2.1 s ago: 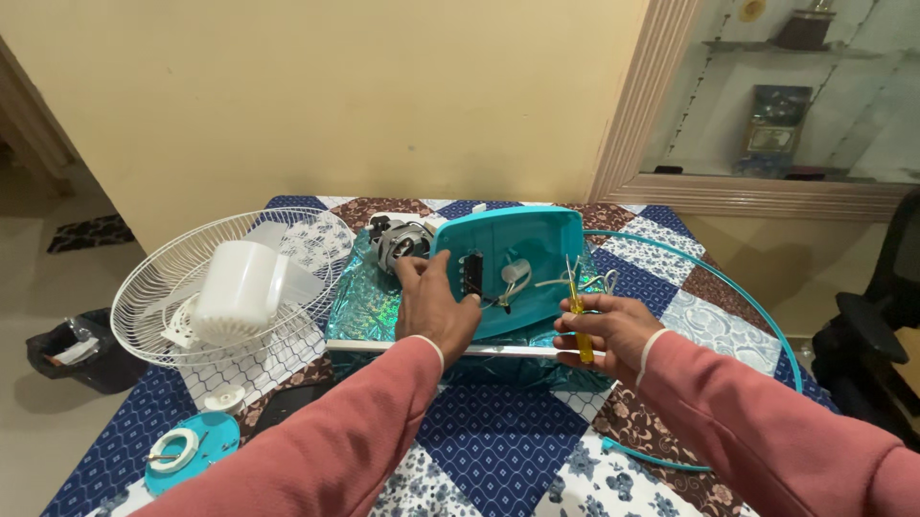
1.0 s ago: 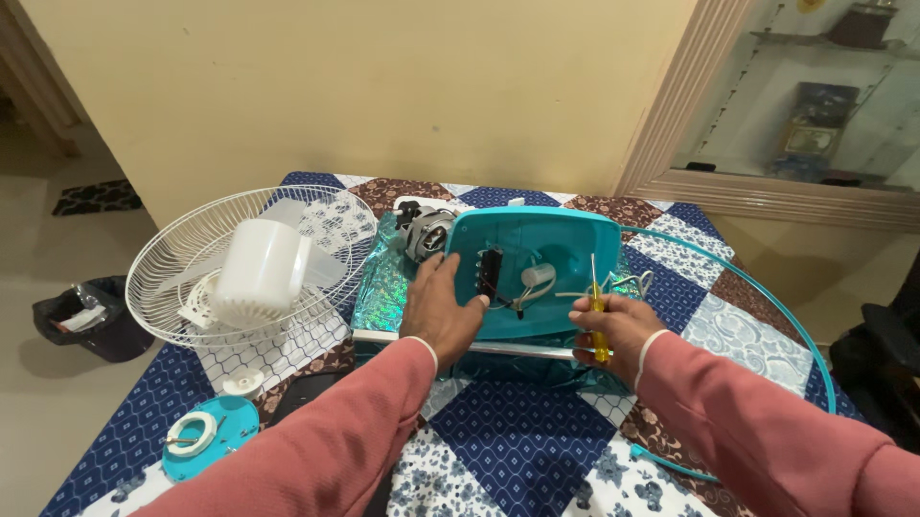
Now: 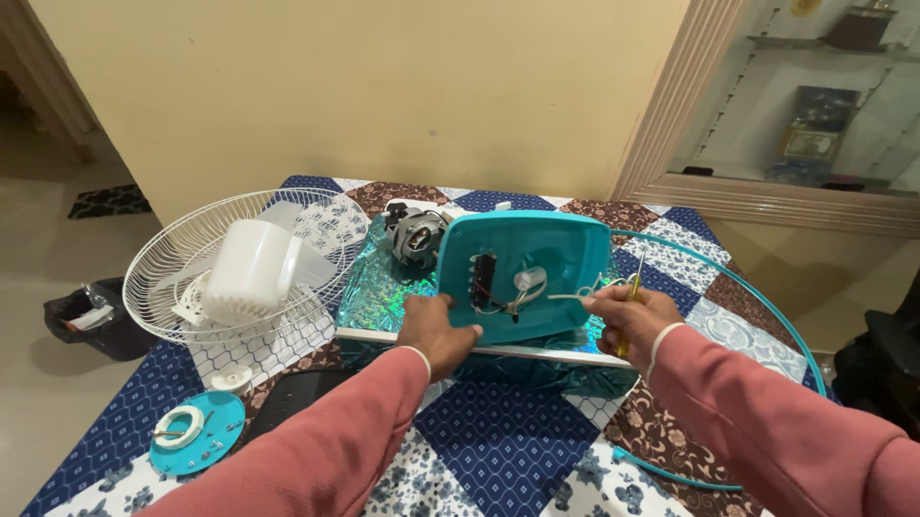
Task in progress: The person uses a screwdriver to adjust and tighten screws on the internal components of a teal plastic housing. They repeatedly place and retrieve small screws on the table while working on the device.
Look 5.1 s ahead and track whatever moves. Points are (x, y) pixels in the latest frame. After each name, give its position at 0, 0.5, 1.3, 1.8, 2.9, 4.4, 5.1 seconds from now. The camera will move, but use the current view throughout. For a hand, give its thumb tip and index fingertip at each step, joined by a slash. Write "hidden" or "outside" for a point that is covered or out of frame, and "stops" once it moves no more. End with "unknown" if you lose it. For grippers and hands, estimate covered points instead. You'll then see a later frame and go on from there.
yellow-handled screwdriver: (631, 304) (543, 255) (524, 265) (592, 276) (626, 289) (635, 253) (657, 235)
black switch block with white push buttons: (483, 277) (487, 276) (497, 285) (540, 288) (568, 262) (555, 236) (570, 248)
left hand: (479, 327)/(448, 299) (453, 281)/(456, 260) (456, 294)/(452, 267) (474, 303)/(473, 298) (534, 257)/(537, 245) (532, 211)/(524, 242) (550, 226)/(532, 246)
right hand: (586, 301)/(599, 301) (501, 277)/(509, 261) (496, 278)/(518, 271) (544, 298)/(552, 277) (595, 239)/(579, 264) (586, 219)/(581, 239) (598, 222)/(592, 239)

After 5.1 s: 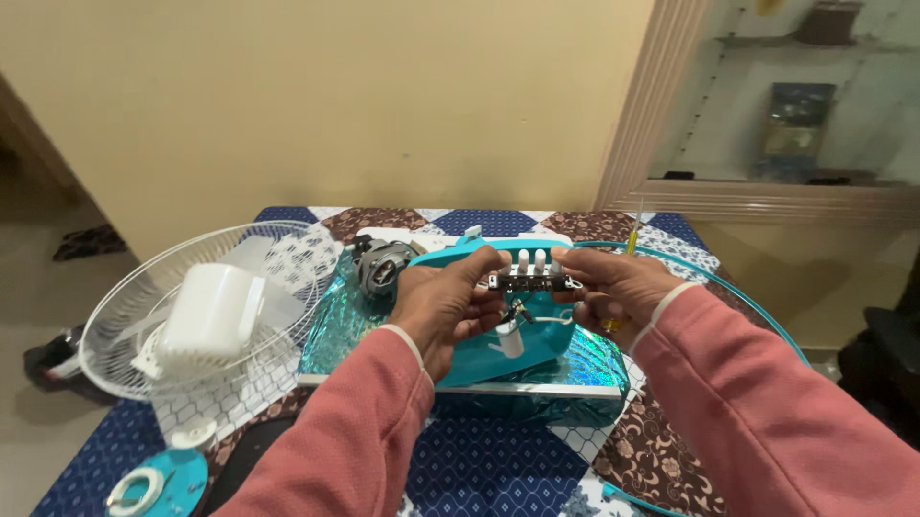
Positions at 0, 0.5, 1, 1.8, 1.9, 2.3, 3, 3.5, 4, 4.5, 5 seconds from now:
yellow-handled screwdriver: (627, 258) (601, 272) (608, 258) (601, 274) (603, 269) (617, 252) (603, 271) (588, 283) (615, 252) (618, 253) (624, 260)
black switch block with white push buttons: (533, 277) (515, 268) (519, 251) (513, 264) (516, 262) (527, 262) (523, 263) (520, 267) (515, 248) stops
left hand: (505, 258)/(491, 279) (486, 241)/(485, 268) (491, 229)/(486, 257) (502, 238)/(483, 264) (495, 225)/(483, 260) (483, 254)/(487, 263) (512, 234)/(495, 261) (516, 232)/(496, 260) (498, 217)/(492, 248) (500, 220)/(487, 245) (490, 217)/(493, 244)
right hand: (562, 248)/(559, 264) (556, 242)/(551, 263) (568, 223)/(556, 247) (550, 247)/(547, 270) (553, 232)/(552, 265) (553, 239)/(556, 255) (557, 219)/(544, 260) (570, 209)/(537, 270) (570, 241)/(549, 249) (561, 258)/(551, 245) (569, 249)/(555, 248)

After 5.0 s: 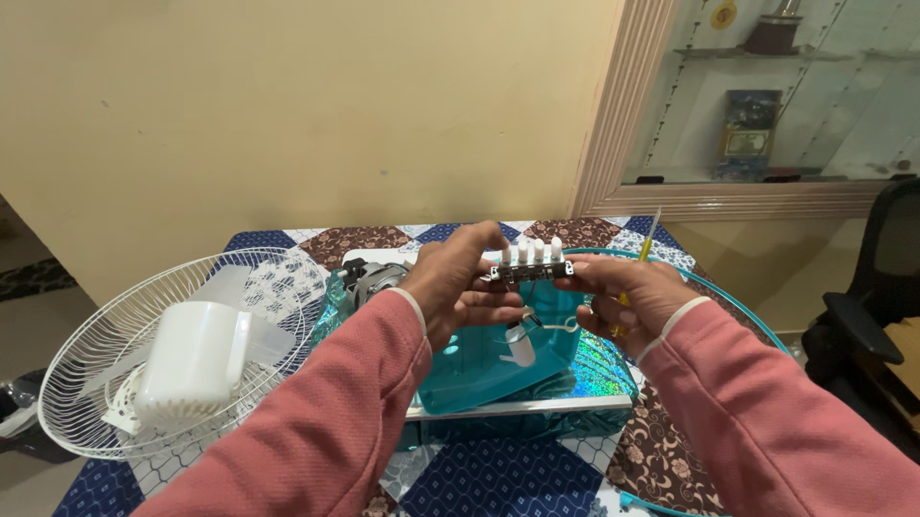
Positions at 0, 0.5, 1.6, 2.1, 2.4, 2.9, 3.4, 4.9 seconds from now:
yellow-handled screwdriver: (637, 273) (632, 276) (609, 278) (608, 279) (614, 269) (610, 276) (613, 264) (606, 270)
black switch block with white push buttons: (529, 266) (533, 269) (551, 275) (541, 265) (545, 270) (535, 265) (534, 262) (536, 279)
left hand: (504, 240)/(505, 265) (509, 249)/(497, 266) (509, 275)/(508, 280) (496, 262)/(499, 270) (502, 264)/(503, 272) (489, 264)/(492, 270) (487, 263)/(491, 271) (505, 278)/(508, 291)
right hand: (582, 266)/(564, 265) (580, 264)/(569, 270) (551, 248)/(565, 270) (560, 240)/(556, 255) (559, 247)/(555, 256) (565, 236)/(555, 261) (564, 234)/(557, 250) (550, 305)/(536, 254)

